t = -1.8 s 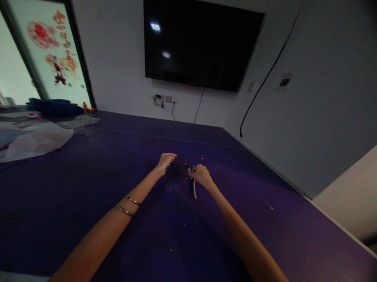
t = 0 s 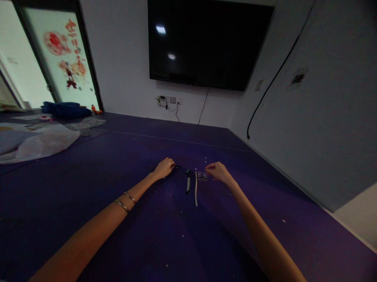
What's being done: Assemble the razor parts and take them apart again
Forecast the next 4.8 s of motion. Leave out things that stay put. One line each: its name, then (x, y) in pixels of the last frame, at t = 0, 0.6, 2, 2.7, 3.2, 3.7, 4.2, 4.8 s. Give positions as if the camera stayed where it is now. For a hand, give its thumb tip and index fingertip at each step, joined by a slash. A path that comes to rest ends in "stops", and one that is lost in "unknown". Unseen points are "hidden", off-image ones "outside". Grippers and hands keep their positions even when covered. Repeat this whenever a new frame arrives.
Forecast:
black and silver razor handle: (188, 182) (188, 182) (188, 182) (188, 182) (191, 181) (190, 177) (203, 177) (253, 190)
small black razor head: (176, 166) (201, 168) (201, 174) (202, 173) hidden hidden hidden hidden
left hand: (175, 167)/(177, 168) (199, 170)/(201, 169) (202, 179)/(203, 170) (191, 174)/(190, 173) (193, 186)/(188, 185) (193, 178)/(189, 181) (203, 179)/(198, 179) (200, 187)/(195, 188)
right hand: (207, 170)/(205, 170) (206, 168)/(203, 169) (206, 175)/(203, 175) (209, 168)/(206, 168) (201, 170)/(198, 171) (195, 171)/(195, 172) (201, 172)/(201, 171) (249, 185)/(249, 186)

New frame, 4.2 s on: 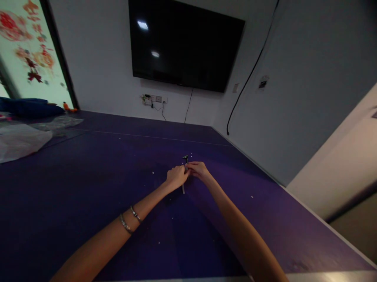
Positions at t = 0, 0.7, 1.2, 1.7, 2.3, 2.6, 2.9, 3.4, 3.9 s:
black and silver razor handle: (186, 164) (228, 175) (229, 177) stops
slim white curved razor: (183, 187) (184, 178) (184, 177) (198, 170) (228, 168) (239, 177) (238, 179) stops
bunch of razor blade cartridges: (189, 169) (189, 169) (189, 169) (189, 169) (189, 169) (189, 169) (190, 169) (190, 169) (206, 172)
left hand: (189, 171)/(184, 172) (186, 179)/(182, 180) (183, 177)/(181, 180) (196, 173)/(193, 174) (194, 169)/(191, 169) (189, 172)/(189, 164) (190, 172)/(191, 165) (189, 172)/(191, 165) (204, 179)/(208, 166)
right hand: (186, 165)/(187, 165) (227, 173)/(228, 174) (228, 175)/(228, 174) (197, 165)/(196, 166) (224, 165)/(224, 168) (235, 174)/(237, 177) (234, 177)/(235, 177) (233, 172)/(234, 174) (210, 183)/(205, 168)

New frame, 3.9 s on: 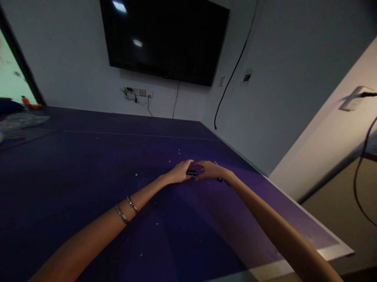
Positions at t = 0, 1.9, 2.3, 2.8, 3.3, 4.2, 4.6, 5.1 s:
bunch of razor blade cartridges: (192, 170) hidden hidden (225, 170) stops
left hand: (191, 176)/(194, 163) (167, 176)/(169, 169) (145, 171)/(145, 164) (128, 170)/(126, 165) stops

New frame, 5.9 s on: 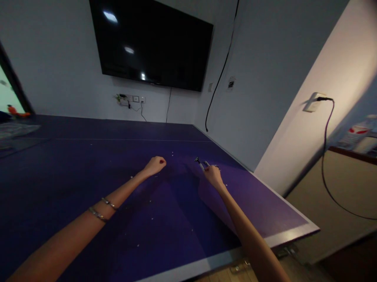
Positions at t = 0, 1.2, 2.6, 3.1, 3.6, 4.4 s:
black and silver razor handle: (201, 165) (149, 172) stops
slim white curved razor: (207, 164) (207, 164) (168, 169) (156, 170) (158, 174) (158, 174)
left hand: (165, 163)/(166, 165) (152, 170)/(148, 174) stops
right hand: (205, 171)/(204, 173) (194, 168)/(193, 170) (171, 174)/(174, 177) (155, 174)/(160, 176) (202, 166)/(202, 162) (217, 171)/(215, 165)

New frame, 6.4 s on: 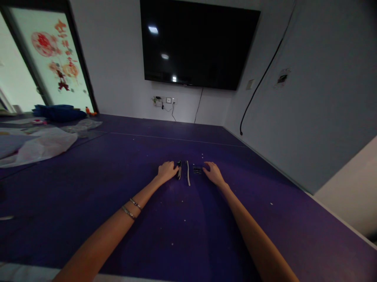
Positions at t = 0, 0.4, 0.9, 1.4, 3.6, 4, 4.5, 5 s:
black and silver razor handle: (179, 171) (179, 171) (179, 171) (179, 171) hidden (169, 170) (169, 169) (170, 167)
left hand: (178, 167)/(173, 168) (169, 166)/(165, 161) (169, 167)/(166, 162) (181, 165)/(174, 164) unknown
right hand: (203, 168)/(203, 163) (213, 172)/(211, 169) stops

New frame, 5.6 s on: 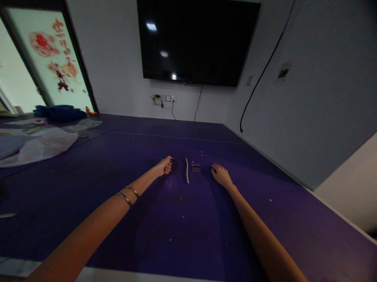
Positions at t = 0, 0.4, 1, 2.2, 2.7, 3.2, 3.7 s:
black and silver razor handle: (170, 164) (170, 161) (176, 161) (172, 162) (173, 162) (180, 158) (183, 158)
slim white curved razor: (187, 171) (187, 171) (187, 171) (187, 172) (187, 164) (202, 153) (204, 152)
left hand: (172, 158)/(170, 163) (172, 155)/(171, 164) (177, 158)/(174, 168) (173, 154)/(172, 165) (174, 156)/(175, 166) (183, 153)/(184, 155) (188, 159)/(185, 157)
right hand: (213, 170)/(211, 166) (214, 169)/(212, 165) (182, 155)/(179, 156) (184, 168)/(185, 163) (189, 169)/(187, 163) (208, 155)/(206, 151) (213, 158)/(209, 154)

